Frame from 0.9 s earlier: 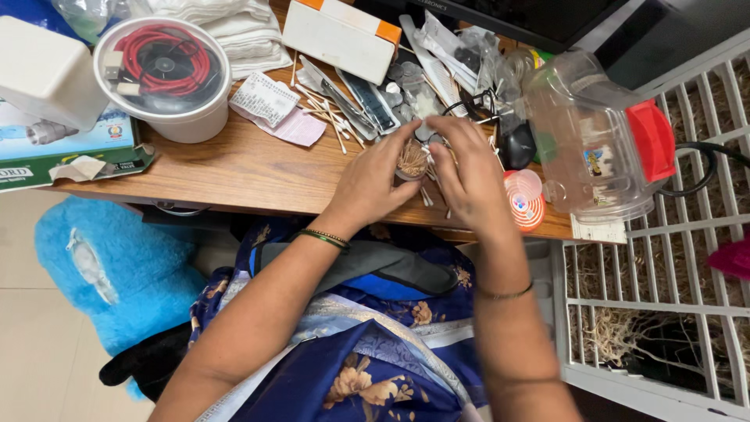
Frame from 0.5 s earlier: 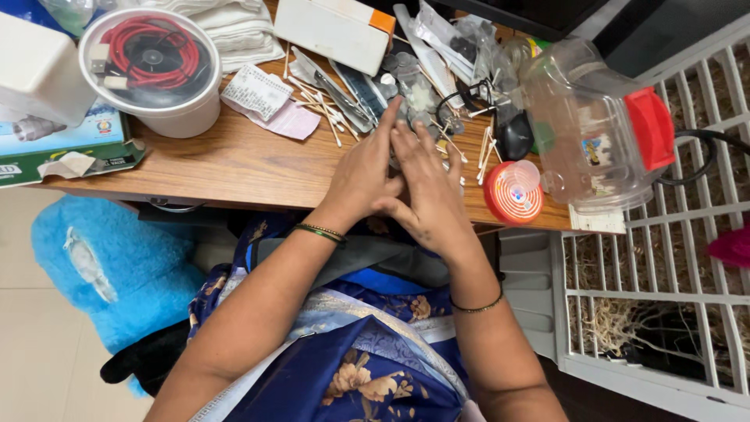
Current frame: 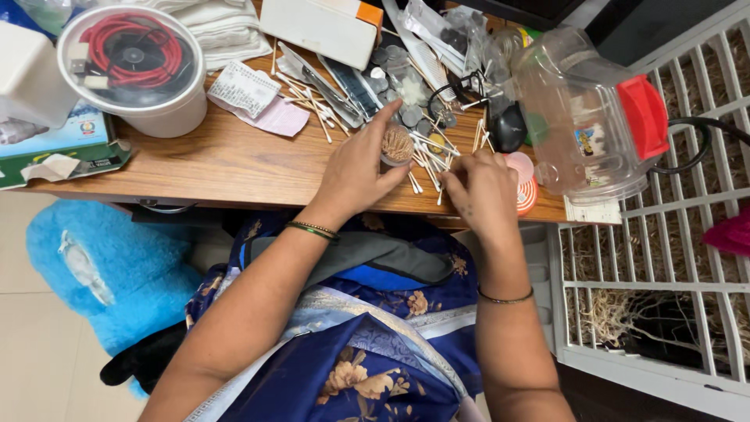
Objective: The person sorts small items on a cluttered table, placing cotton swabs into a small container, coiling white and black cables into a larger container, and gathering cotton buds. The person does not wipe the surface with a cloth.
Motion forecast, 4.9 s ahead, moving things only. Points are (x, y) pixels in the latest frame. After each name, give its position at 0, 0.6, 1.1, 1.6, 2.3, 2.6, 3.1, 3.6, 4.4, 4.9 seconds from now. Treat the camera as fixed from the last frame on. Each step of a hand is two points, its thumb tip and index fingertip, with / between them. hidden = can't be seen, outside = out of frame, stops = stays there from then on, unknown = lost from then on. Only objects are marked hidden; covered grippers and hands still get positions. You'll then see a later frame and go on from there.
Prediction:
right hand: (444, 178)/(456, 176) (468, 144)/(468, 141) (424, 141)/(417, 111) (465, 162)/(459, 158) (464, 146)/(462, 142) (460, 144)/(462, 135) (426, 183)/(433, 177) (457, 168)/(456, 161) (406, 150)/(403, 140) (398, 164)/(408, 106)

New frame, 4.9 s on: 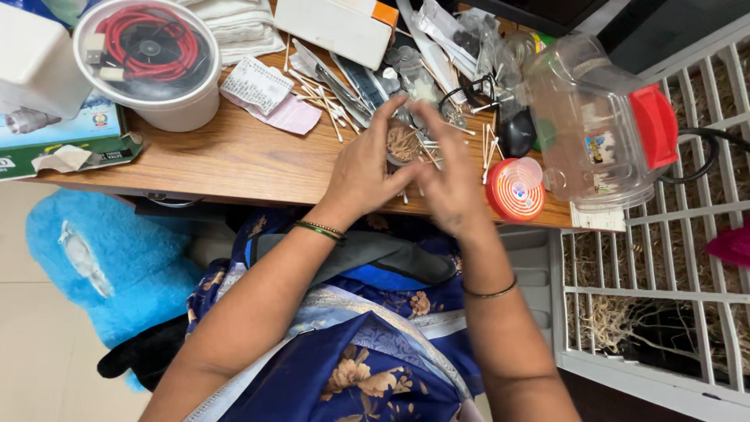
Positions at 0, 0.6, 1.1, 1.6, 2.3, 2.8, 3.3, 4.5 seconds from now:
small clear toothpick container: (402, 144) (401, 142) (400, 144) (401, 143) (403, 143) (402, 145) (401, 145) (389, 134)
left hand: (411, 169)/(398, 94) (408, 165)/(394, 90) (407, 163)/(394, 90) (407, 165)/(396, 90) (408, 164)/(400, 93) (409, 164)/(400, 94) (409, 164)/(400, 92) (403, 151)/(388, 92)
right hand: (410, 162)/(420, 105) (416, 168)/(433, 121) (466, 148)/(471, 146) (475, 130)/(469, 123) (448, 114)/(459, 116) (467, 96)/(469, 95) (423, 132)/(422, 127) (456, 112)/(453, 107)

